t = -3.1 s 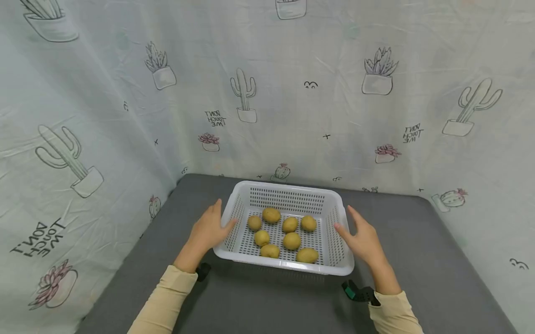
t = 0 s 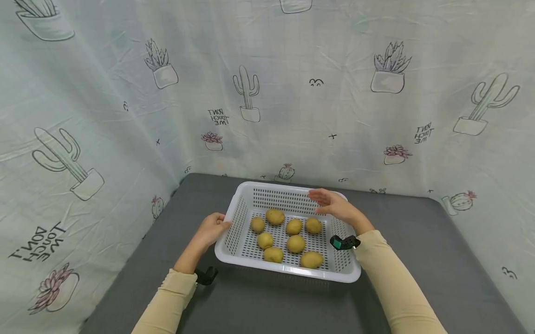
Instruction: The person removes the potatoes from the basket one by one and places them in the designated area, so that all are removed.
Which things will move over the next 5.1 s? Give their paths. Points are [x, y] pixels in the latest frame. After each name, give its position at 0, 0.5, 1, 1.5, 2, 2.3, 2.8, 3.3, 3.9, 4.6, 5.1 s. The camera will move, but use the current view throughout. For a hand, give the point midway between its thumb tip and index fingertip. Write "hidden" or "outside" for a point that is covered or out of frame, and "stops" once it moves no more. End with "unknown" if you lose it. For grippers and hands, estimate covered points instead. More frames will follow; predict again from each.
small round yellow potato: [313, 225] [313, 225] [313, 225] [313, 225] [313, 225] [313, 226] [312, 228] [312, 228] [310, 221] [307, 215] [310, 209]
right hand: [310, 202] [308, 208] [308, 217] [308, 221] [309, 224] [309, 227] [309, 230] [309, 230] [306, 223] [303, 216] [305, 210]

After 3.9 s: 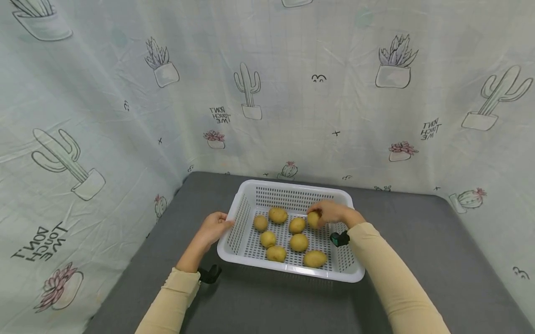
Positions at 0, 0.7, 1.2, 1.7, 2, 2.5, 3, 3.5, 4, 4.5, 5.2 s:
small round yellow potato: [314, 220] [311, 214] [314, 208] [321, 203] [331, 199] [352, 201] [374, 209] [381, 219] [379, 226] [375, 230] [375, 230]
right hand: [310, 222] [307, 215] [309, 209] [317, 203] [327, 199] [349, 200] [371, 207] [379, 216] [376, 224] [373, 228] [373, 227]

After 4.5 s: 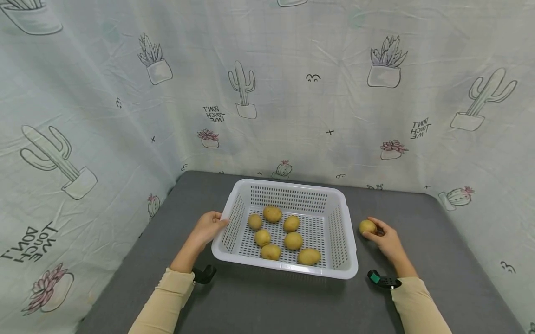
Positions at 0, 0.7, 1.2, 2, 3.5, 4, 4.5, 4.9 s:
right hand: [365, 226] [366, 225] [368, 224] [371, 224] [366, 201] [352, 194] [333, 191] [321, 189]

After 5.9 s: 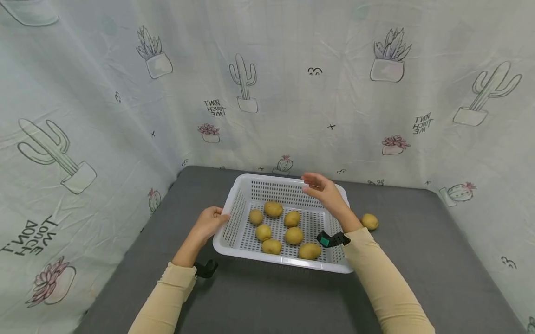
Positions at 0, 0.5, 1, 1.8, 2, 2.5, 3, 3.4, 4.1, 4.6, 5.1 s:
oval yellow potato: [293, 219] [293, 219] [293, 219] [293, 219] [293, 219] [293, 219] [294, 219] [294, 219] [293, 215] [292, 209] [291, 204]
right hand: [302, 182] [298, 190] [298, 195] [292, 209] [291, 211] [292, 216] [290, 218] [290, 219] [289, 217] [288, 209] [287, 205]

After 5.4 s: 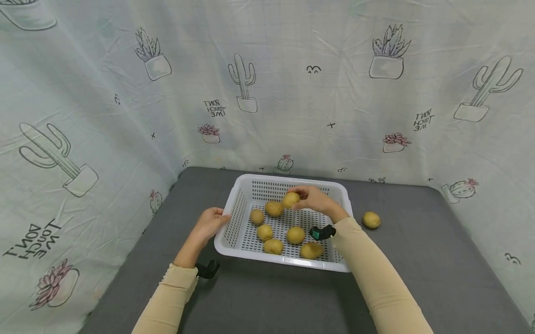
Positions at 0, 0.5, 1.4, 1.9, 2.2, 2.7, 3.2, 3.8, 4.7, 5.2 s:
oval yellow potato: [290, 200] [296, 194] [323, 191] [358, 194] [372, 197] [386, 207] [393, 217] stops
right hand: [286, 201] [291, 194] [322, 191] [357, 193] [371, 196] [387, 206] [395, 216] [396, 221] [399, 221] [406, 217]

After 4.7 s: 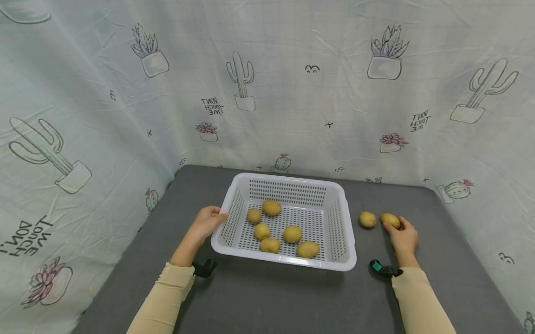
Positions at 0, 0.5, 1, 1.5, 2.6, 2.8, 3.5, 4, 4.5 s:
right hand: [395, 221] [403, 217] [403, 201] [389, 181] [324, 185] [319, 190] [306, 209] [302, 222] [303, 238]

